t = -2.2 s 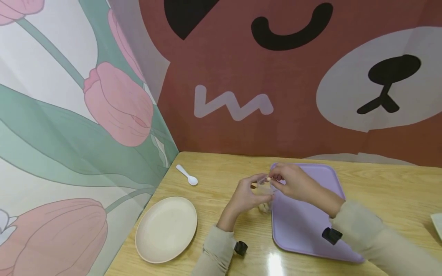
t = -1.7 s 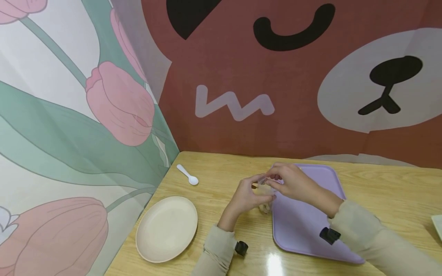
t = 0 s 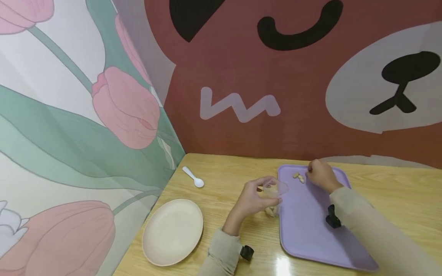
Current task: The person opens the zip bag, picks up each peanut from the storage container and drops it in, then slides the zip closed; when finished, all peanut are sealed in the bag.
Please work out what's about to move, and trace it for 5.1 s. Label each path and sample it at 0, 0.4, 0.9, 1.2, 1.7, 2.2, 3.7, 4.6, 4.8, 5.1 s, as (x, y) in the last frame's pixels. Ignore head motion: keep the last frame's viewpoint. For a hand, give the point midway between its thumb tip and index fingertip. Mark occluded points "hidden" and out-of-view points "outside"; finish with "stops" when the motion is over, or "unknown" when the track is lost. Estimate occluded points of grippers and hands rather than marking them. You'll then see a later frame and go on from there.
peanut in shell: hidden hidden (301, 167) (285, 168) (274, 180) (270, 187) hidden hidden hidden hidden
peanut in shell: (301, 179) (301, 179) (301, 179) hidden hidden hidden (300, 177) (301, 169) (290, 165) (273, 178)
right hand: (311, 174) (310, 173) (303, 168) (288, 170) (276, 183) (273, 185) (302, 179) (300, 171) (291, 168) (276, 181)

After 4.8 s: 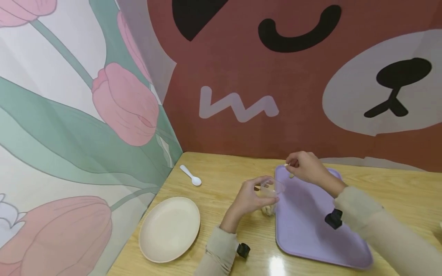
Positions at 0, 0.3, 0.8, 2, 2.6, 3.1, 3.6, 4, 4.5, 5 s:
peanut in shell: (287, 165) (270, 177) (269, 183) hidden hidden hidden hidden hidden hidden hidden
peanut in shell: (291, 176) (291, 176) (291, 176) (291, 176) (291, 175) (291, 175) (291, 170) (276, 171) (271, 180) (269, 183)
right hand: (288, 168) (273, 180) (269, 184) (290, 168) (292, 176) (292, 176) (292, 172) (278, 175) (274, 182) (274, 185)

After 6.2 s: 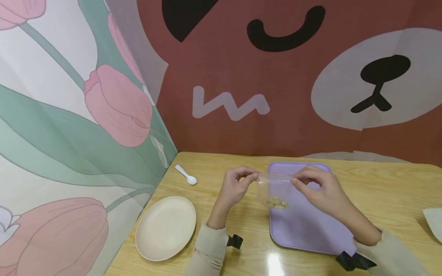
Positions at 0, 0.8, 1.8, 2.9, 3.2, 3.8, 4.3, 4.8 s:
clear zip bag: (274, 192) (278, 195) (277, 191) (278, 192) (280, 192) (284, 191) (282, 195) (286, 194)
left hand: (261, 176) (270, 180) (270, 177) (271, 178) stops
right hand: (293, 183) (280, 182) (280, 181) (290, 182) (295, 183) (299, 182) (278, 183) (307, 187)

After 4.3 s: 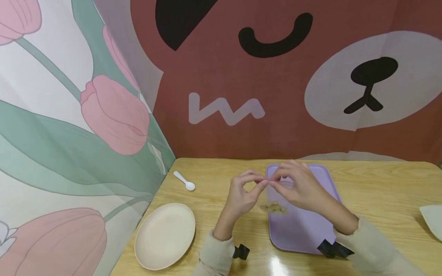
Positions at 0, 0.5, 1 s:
clear zip bag: (278, 197) (282, 196) (264, 203)
left hand: (271, 183) (269, 182) (255, 194)
right hand: (273, 185) (302, 189) (288, 199)

